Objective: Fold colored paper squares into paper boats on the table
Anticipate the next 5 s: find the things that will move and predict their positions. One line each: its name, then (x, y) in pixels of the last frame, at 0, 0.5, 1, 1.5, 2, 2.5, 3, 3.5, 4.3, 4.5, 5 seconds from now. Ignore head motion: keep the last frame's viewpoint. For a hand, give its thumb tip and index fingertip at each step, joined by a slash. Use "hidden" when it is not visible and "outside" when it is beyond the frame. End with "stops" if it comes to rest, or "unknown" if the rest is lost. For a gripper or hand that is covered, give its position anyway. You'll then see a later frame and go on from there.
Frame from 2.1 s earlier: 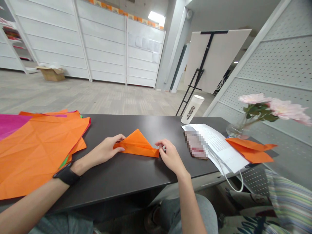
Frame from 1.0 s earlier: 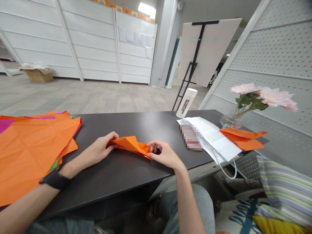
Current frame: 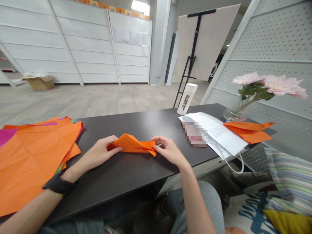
folded orange paper: (132, 145) (132, 146) (132, 148) (131, 147) (132, 145) (132, 145) (132, 140) (136, 138) stops
left hand: (123, 147)/(123, 146) (124, 147)/(125, 146) (125, 150)/(126, 139) (124, 143)/(122, 146) (124, 144)/(123, 142) (120, 143)/(117, 146) (117, 149)/(118, 147) (118, 147)/(116, 145) stops
right hand: (154, 147)/(150, 142) (149, 154)/(148, 143) (153, 150)/(147, 145) (149, 146)/(149, 147) (149, 147)/(147, 141) (154, 144)/(149, 148) (152, 146)/(149, 142) (158, 137)/(158, 139) (159, 139)/(162, 136) (160, 138)/(161, 138) (154, 144)/(154, 140)

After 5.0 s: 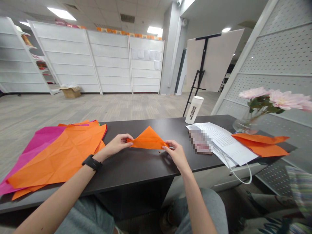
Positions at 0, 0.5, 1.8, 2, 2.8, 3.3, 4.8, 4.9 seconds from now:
right hand: (163, 146)/(163, 143) (168, 142)/(168, 139) (163, 146)/(164, 144) (165, 144)/(164, 141) (168, 144)/(169, 144) (169, 141)/(171, 139) (162, 150)/(162, 144) (161, 152)/(161, 145)

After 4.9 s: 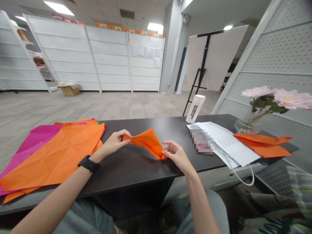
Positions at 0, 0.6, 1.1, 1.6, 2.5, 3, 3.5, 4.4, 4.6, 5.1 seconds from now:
folded orange paper: (149, 142) (149, 143) (147, 139) (148, 140) (155, 146) (144, 146) (144, 151) (145, 152) (145, 150) (158, 145)
left hand: (132, 140)/(131, 139) (132, 142)/(131, 141) (132, 140)/(132, 139) (132, 140)/(132, 140) (156, 146)/(160, 146) (157, 143)/(156, 146) (158, 145)/(157, 148) (161, 148)/(161, 143) (160, 145)/(160, 142) (157, 142)/(160, 140)
right hand: (162, 152)/(162, 144) (161, 155)/(162, 147) (165, 154)/(159, 149) (163, 153)/(167, 153) (163, 149)/(160, 150) (162, 150)/(158, 152) (163, 147)/(164, 145) (164, 145)/(163, 146) (160, 149)/(159, 148) (165, 144)/(162, 148)

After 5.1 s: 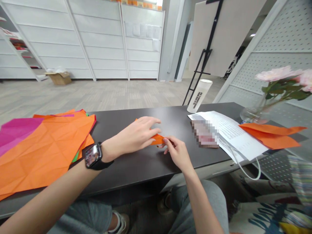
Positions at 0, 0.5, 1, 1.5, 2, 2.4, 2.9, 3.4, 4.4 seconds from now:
folded orange paper: (155, 140) (151, 123) (151, 125) (155, 125) (151, 125) (152, 127) (151, 128) stops
left hand: (154, 137)/(158, 134) (128, 124)/(128, 122) (130, 125)/(128, 120) (134, 133)/(135, 132) (130, 124)/(133, 128) (130, 125)/(133, 126) (132, 128)/(131, 130) (132, 128)/(129, 124) (134, 134)/(132, 131)
right hand: (164, 138)/(160, 143) (172, 133)/(169, 135) (174, 133)/(170, 135) (175, 132)/(172, 134) (170, 135)/(165, 135) (167, 138)/(164, 137) stops

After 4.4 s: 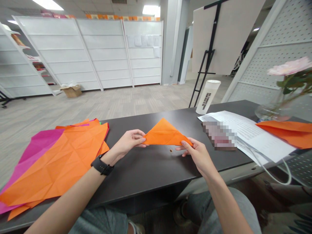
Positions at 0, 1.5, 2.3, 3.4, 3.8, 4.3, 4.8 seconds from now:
folded orange paper: (164, 135) (160, 134) (158, 130) (149, 140) (155, 143) stops
left hand: (148, 139)/(145, 137) (147, 138)/(143, 139) (154, 137)/(154, 133) (145, 134)/(147, 136) (145, 139)/(139, 137) (146, 139)/(142, 136) (138, 139)/(142, 137)
right hand: (180, 140)/(178, 140) (180, 139)/(177, 142) (178, 140)/(175, 147) (154, 136)/(147, 130) (160, 135)/(156, 132) (164, 135)/(162, 136) (170, 138)/(164, 137)

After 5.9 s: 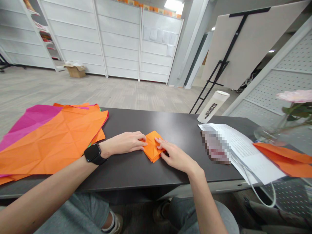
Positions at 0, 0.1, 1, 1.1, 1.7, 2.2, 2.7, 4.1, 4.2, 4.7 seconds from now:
folded orange paper: (154, 146) (154, 146) (154, 146) (154, 146) (155, 149) (148, 148) (144, 139) (142, 133) stops
left hand: (144, 148)/(148, 148) (145, 150)/(148, 147) (146, 151)/(147, 151) (146, 149)/(150, 147) (149, 141)/(152, 137) (137, 139)/(142, 143) (141, 146)/(140, 135) (136, 136)/(132, 132) (137, 137)/(132, 133) (143, 147)/(142, 134)
right hand: (163, 153)/(154, 148) (163, 152)/(152, 144) (158, 151)/(150, 149) (158, 148)/(151, 147) (164, 145)/(159, 130) (153, 142)/(152, 145) (146, 133)/(146, 135) (153, 133)/(154, 137) stops

